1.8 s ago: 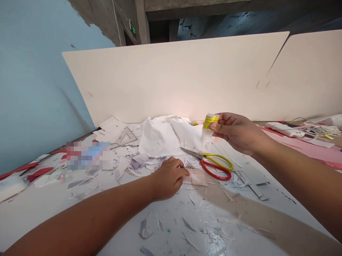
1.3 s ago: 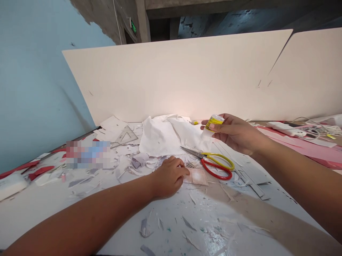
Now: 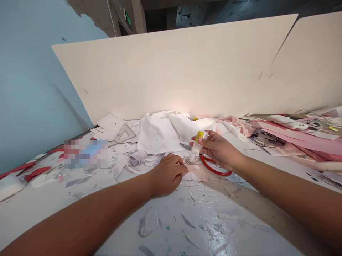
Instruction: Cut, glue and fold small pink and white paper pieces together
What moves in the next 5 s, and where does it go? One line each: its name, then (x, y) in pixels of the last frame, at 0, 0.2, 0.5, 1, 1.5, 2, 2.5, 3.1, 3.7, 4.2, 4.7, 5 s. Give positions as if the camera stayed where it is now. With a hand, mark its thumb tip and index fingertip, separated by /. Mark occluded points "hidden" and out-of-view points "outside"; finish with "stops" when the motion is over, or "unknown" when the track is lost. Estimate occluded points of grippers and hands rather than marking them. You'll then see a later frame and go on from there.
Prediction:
small glue bottle with yellow label: (199, 141) (197, 146) (196, 147) (194, 150) (193, 149) (197, 147) (195, 148) (190, 153) (201, 145) (201, 146) (201, 148) (201, 149)
right hand: (196, 138)/(200, 136) (195, 143)/(198, 140) (194, 145)/(197, 143) (191, 151)/(193, 145) (192, 151)/(194, 145) (196, 143)/(198, 144) (193, 147)/(196, 143) (190, 161)/(186, 150) (199, 142)/(201, 140) (199, 143)/(201, 143) (197, 146)/(202, 144) (197, 146)/(202, 144)

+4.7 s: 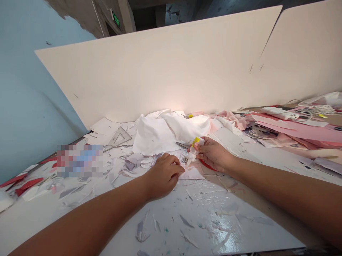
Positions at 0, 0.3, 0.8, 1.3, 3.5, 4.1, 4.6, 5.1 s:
small glue bottle with yellow label: (196, 146) (196, 147) (195, 148) (193, 148) (198, 143) (195, 148) (198, 145) (200, 154)
left hand: (174, 173)/(183, 176) (175, 173)/(184, 176) (175, 172)/(183, 177) (175, 172)/(184, 176) (175, 172)/(183, 174) (175, 171)/(189, 171) (179, 168)/(186, 170) (180, 172)/(183, 170)

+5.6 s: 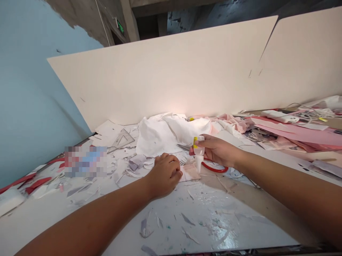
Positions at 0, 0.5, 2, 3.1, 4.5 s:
small glue bottle with yellow label: (198, 148) (205, 153) (198, 158) (190, 149) (189, 152)
left hand: (179, 171)/(179, 175) (184, 179)/(189, 173) (180, 178)/(185, 179) (182, 185)/(179, 189) (182, 186)/(182, 187)
right hand: (195, 144)/(197, 142) (196, 143)/(202, 148) (190, 146)/(196, 152) (187, 137)/(190, 144) (185, 140)/(190, 147)

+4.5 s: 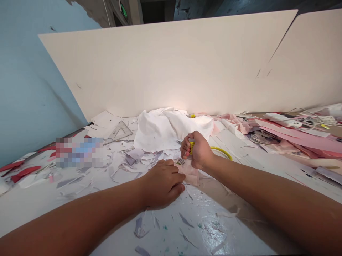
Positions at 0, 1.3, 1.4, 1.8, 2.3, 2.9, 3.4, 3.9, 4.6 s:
small glue bottle with yellow label: (191, 150) (186, 145) (187, 146) (187, 146) (187, 147) (188, 145) (188, 146) (185, 151) (187, 150)
right hand: (188, 136)/(193, 144) (182, 133)/(187, 139) (182, 134)/(188, 139) (183, 135)/(189, 140) (182, 136)/(189, 141) (183, 131)/(186, 136) (181, 126)/(184, 136) (178, 137)/(185, 143) (180, 136)/(188, 142)

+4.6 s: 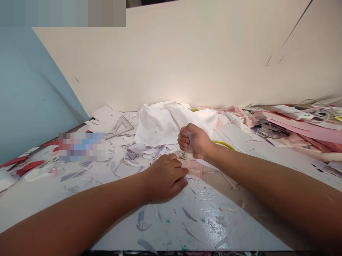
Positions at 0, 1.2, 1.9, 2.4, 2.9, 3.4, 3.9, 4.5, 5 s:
small glue bottle with yellow label: (190, 144) (190, 144) (191, 142) (201, 128) (207, 141) (207, 145) (205, 145) (205, 140) (204, 141)
right hand: (182, 130)/(191, 136) (184, 132)/(192, 135) (185, 129)/(194, 133) (196, 108)/(206, 117) (200, 127)/(207, 133) (199, 129)/(207, 139) (199, 128)/(208, 137) (200, 125)/(206, 132) (196, 126)/(192, 129)

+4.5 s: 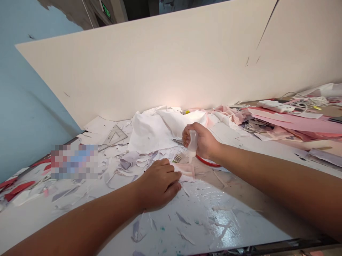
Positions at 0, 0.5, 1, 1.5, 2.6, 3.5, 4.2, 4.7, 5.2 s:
small glue bottle with yellow label: (192, 143) (191, 144) (193, 145) (192, 144) (193, 144) (193, 147) (195, 149) (192, 153) (194, 151)
left hand: (178, 183)/(176, 186) (179, 183)/(177, 185) (179, 184)/(176, 186) (178, 183)/(176, 186) (179, 183)/(177, 185) (179, 182)/(181, 181) (179, 184)/(181, 178) (178, 184)/(185, 168) (179, 181)/(184, 175)
right hand: (187, 129)/(192, 135) (183, 131)/(179, 134) (180, 131)/(184, 137) (185, 125)/(191, 136) (185, 128)/(190, 138) (186, 130)/(189, 144) (188, 133)/(190, 142) (185, 138)/(187, 147) (188, 135)/(189, 143)

